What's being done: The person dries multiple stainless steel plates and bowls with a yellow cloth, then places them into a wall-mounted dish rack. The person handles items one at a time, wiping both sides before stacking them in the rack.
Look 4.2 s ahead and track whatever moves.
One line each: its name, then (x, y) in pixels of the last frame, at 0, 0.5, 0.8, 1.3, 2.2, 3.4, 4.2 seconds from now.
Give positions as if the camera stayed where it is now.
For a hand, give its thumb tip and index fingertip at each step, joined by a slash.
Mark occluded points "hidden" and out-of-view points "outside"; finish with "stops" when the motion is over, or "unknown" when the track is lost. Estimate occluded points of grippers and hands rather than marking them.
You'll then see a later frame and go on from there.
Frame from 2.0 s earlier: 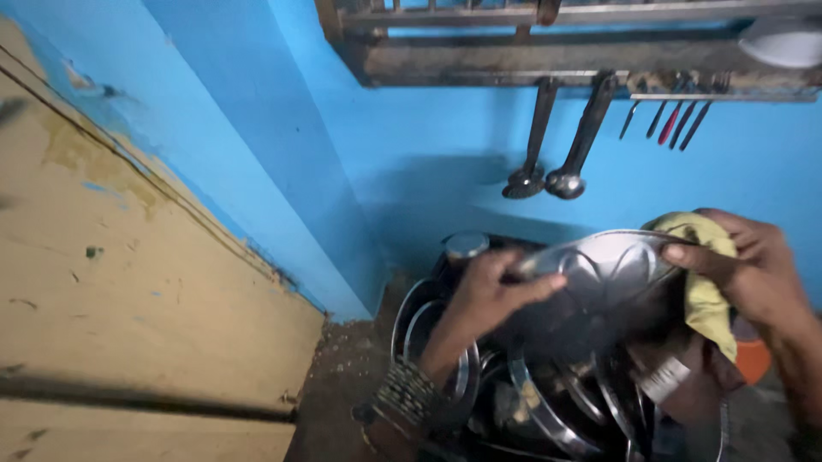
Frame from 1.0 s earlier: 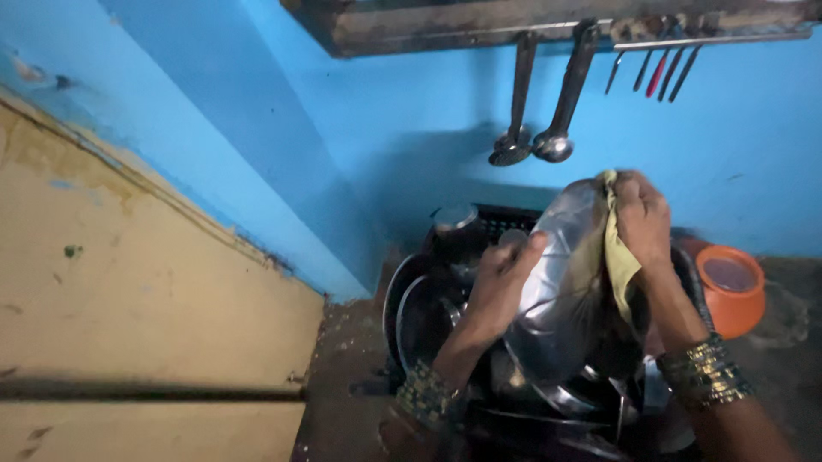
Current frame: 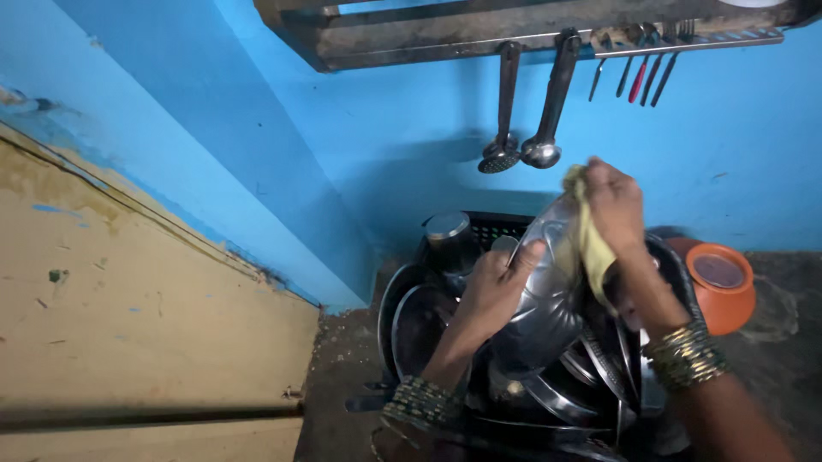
yellow and brown cloth: (593, 250) (580, 265) (517, 243) (594, 270) (562, 276) (618, 318) (501, 248)
fluted steel plate: (542, 289) (523, 250) (556, 254) (542, 293) (510, 263) (515, 292) (493, 294)
left hand: (538, 245)/(514, 278) (457, 225)/(486, 227) (479, 238)/(514, 246) (543, 275)/(534, 282) (466, 228)/(480, 246) (445, 267)/(456, 257) (459, 251)/(470, 230)
right hand: (593, 167)/(574, 185) (572, 268)/(584, 250) (511, 265)/(506, 230) (574, 193)/(578, 192) (552, 284)/(571, 261) (625, 249)/(609, 274) (502, 251)/(500, 221)

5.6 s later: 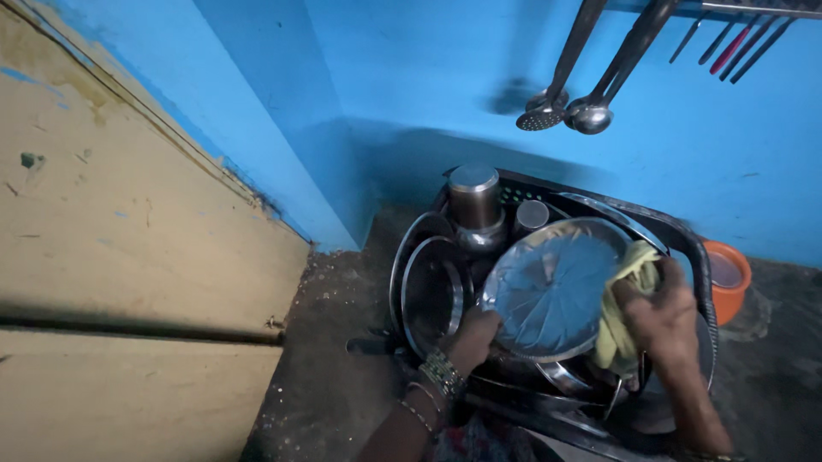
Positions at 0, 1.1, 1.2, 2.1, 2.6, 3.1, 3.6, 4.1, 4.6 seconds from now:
yellow and brown cloth: (620, 314) (562, 296) (556, 295) (545, 291) (578, 297) (541, 268) (627, 231) (632, 234) (618, 223)
fluted steel plate: (556, 289) (508, 280) (504, 280) (504, 284) (532, 323) stops
plain deep steel plate: (434, 295) (436, 278) (435, 276) (455, 264) (462, 224) (660, 289) (691, 315) (723, 343) (639, 284)
left hand: (499, 314)/(506, 307) (442, 279)/(435, 242) (441, 280)/(429, 242) (458, 273)/(444, 259) (436, 228)/(427, 219) (521, 241)/(514, 219) (618, 264)/(608, 241) (606, 296)/(601, 245) (571, 255)/(571, 242)
right hand: (620, 284)/(647, 265) (549, 287)/(576, 258) (543, 285)/(570, 257) (533, 284)/(557, 260) (590, 272)/(598, 259) (546, 264)/(570, 229) (664, 159)/(648, 169) (637, 171)/(629, 168) (658, 181)/(689, 171)

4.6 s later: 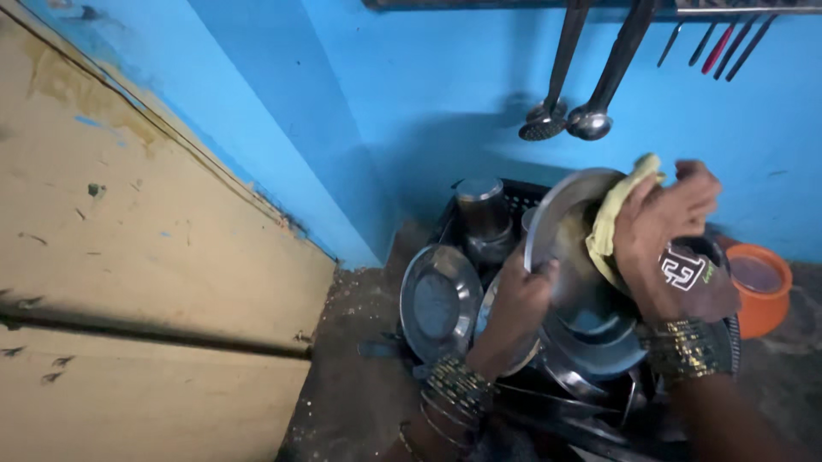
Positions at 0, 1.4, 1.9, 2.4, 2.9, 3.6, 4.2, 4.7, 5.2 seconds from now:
yellow and brown cloth: (614, 225) (536, 308) (682, 257) (535, 247) (612, 244) (522, 209) (576, 198) (617, 254) (527, 218)
plain deep steel plate: (591, 269) (551, 239) (585, 244) (561, 247) (528, 236) (541, 228) (541, 281) (550, 232) (549, 219)
left hand: (558, 254)/(559, 243) (484, 211)/(485, 200) (517, 219)/(523, 226) (508, 204)/(538, 232) (438, 206)/(467, 213) (492, 196)/(523, 209) (535, 211)/(526, 241) (473, 188)/(496, 221) (504, 184)/(527, 210)
right hand: (648, 182)/(679, 171) (533, 334)/(528, 284) (662, 214)/(665, 201) (532, 261)/(532, 230) (612, 231)/(612, 223) (525, 208)/(520, 182) (571, 199)/(561, 194) (641, 182)/(619, 191) (530, 222)/(524, 191)

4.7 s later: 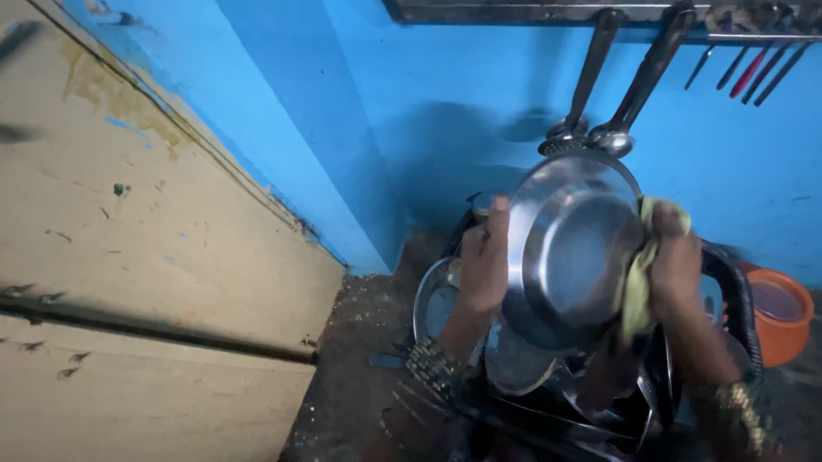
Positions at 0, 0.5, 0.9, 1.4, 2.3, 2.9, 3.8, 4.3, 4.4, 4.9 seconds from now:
yellow and brown cloth: (641, 276) (555, 237) (645, 268) (710, 283) (516, 298) (580, 260) (530, 295) (627, 299) (642, 293) (561, 300)
plain deep steel plate: (573, 250) (582, 235) (594, 275) (610, 260) (535, 272) (539, 307) (506, 258) (509, 277) (520, 287) (484, 313)
perforated patterned steel bowl: (442, 308) (442, 308) (442, 308) (442, 308) (442, 308) (442, 308) (442, 308) (442, 308) (442, 308) (403, 309)
left hand: (498, 203)/(519, 237) (529, 201)/(550, 227) (547, 218)/(547, 257) (487, 225)/(510, 230) (484, 247)/(500, 233) (558, 277)/(563, 233) (481, 233)/(490, 233) (451, 261)/(467, 257) (466, 274)/(476, 271) (436, 300)/(421, 283)
right hand: (668, 204)/(644, 212) (557, 241)/(553, 209) (653, 210)/(639, 216) (732, 264)/(735, 245) (527, 330)/(526, 288) (611, 187)/(597, 213) (522, 303)/(539, 280) (613, 271)/(629, 269) (624, 276)/(625, 263) (553, 294)/(567, 277)

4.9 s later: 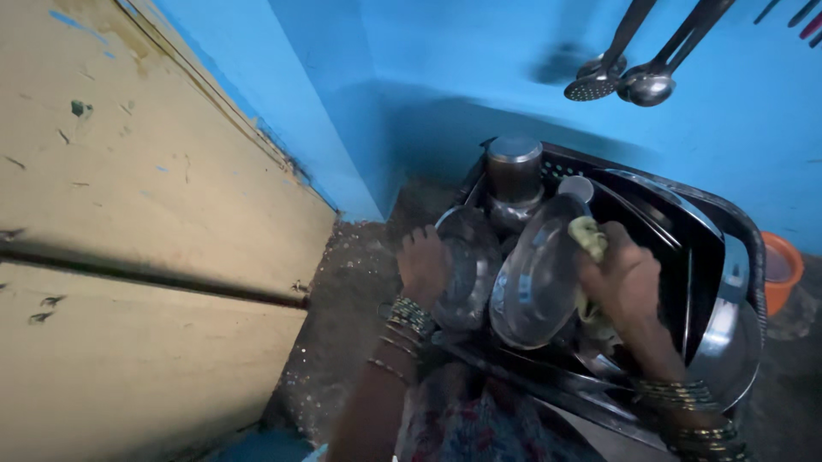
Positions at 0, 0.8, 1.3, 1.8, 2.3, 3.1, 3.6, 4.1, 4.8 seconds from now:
yellow and brown cloth: (588, 257) (564, 258) (598, 278) (549, 223) (640, 156) (607, 236) (585, 244) (643, 175) (653, 264)
plain deep steel plate: (539, 272) (519, 274) (531, 316) stops
perforated patterned steel bowl: (462, 267) (451, 192) (469, 200) (591, 238) (750, 335) (728, 359) (668, 260) (690, 260) (669, 241)
left hand: (446, 251)/(431, 232) (447, 209)/(440, 194) (409, 202)/(400, 190) (501, 191)/(508, 175) (607, 232)/(609, 211) (647, 268)/(647, 244) (555, 200)/(557, 180) (581, 190)/(591, 172) (555, 164)/(552, 149)
right hand: (580, 250)/(597, 232) (557, 266)/(576, 246) (578, 261)/(603, 251) (570, 217)/(577, 196) (632, 200)/(615, 182) (649, 184)/(642, 197) (581, 263)/(606, 229) (636, 200)/(658, 155) (646, 298)/(643, 235)

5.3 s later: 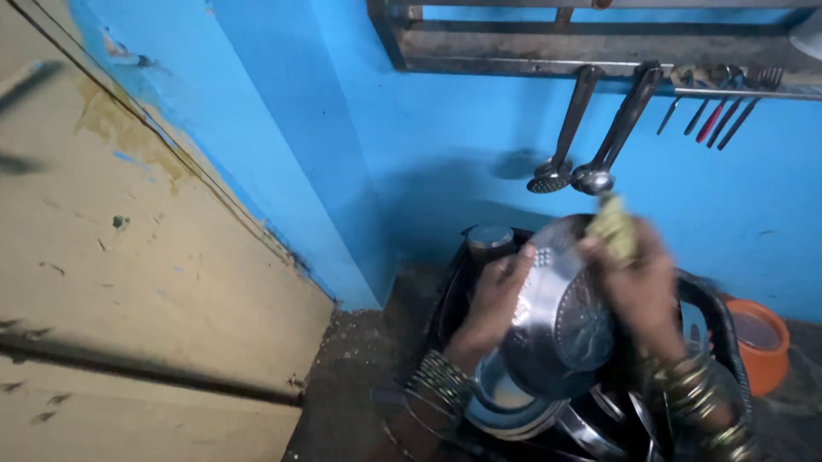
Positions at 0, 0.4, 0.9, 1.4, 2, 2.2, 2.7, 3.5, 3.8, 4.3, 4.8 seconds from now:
yellow and brown cloth: (614, 234) (602, 271) (574, 251) (605, 288) (549, 229) (589, 294) (597, 352) (589, 379) (593, 383) (628, 328) (628, 326)
perforated patterned steel bowl: (563, 308) (558, 302) (564, 328) (538, 291) (550, 304) (557, 308) (531, 284) (510, 357) (512, 357) (506, 361) (506, 361)
left hand: (528, 249)/(544, 267) (531, 252)/(536, 288) (563, 256)/(543, 300) (461, 248)/(497, 251) (523, 240)/(544, 278) (527, 248)/(533, 297) (473, 242)/(494, 259) (541, 388)/(525, 391) (534, 402)/(522, 400) (558, 340)/(575, 325) (610, 292)/(623, 264)
right hand: (588, 243)/(602, 230) (610, 227)/(598, 218) (583, 211)/(584, 225) (621, 287)/(623, 274) (551, 233)/(551, 225) (578, 225)/(571, 227) (596, 309)/(589, 309) (563, 334)/(565, 319) (567, 343)/(575, 335) (627, 305)/(634, 292) (637, 280)/(646, 251)

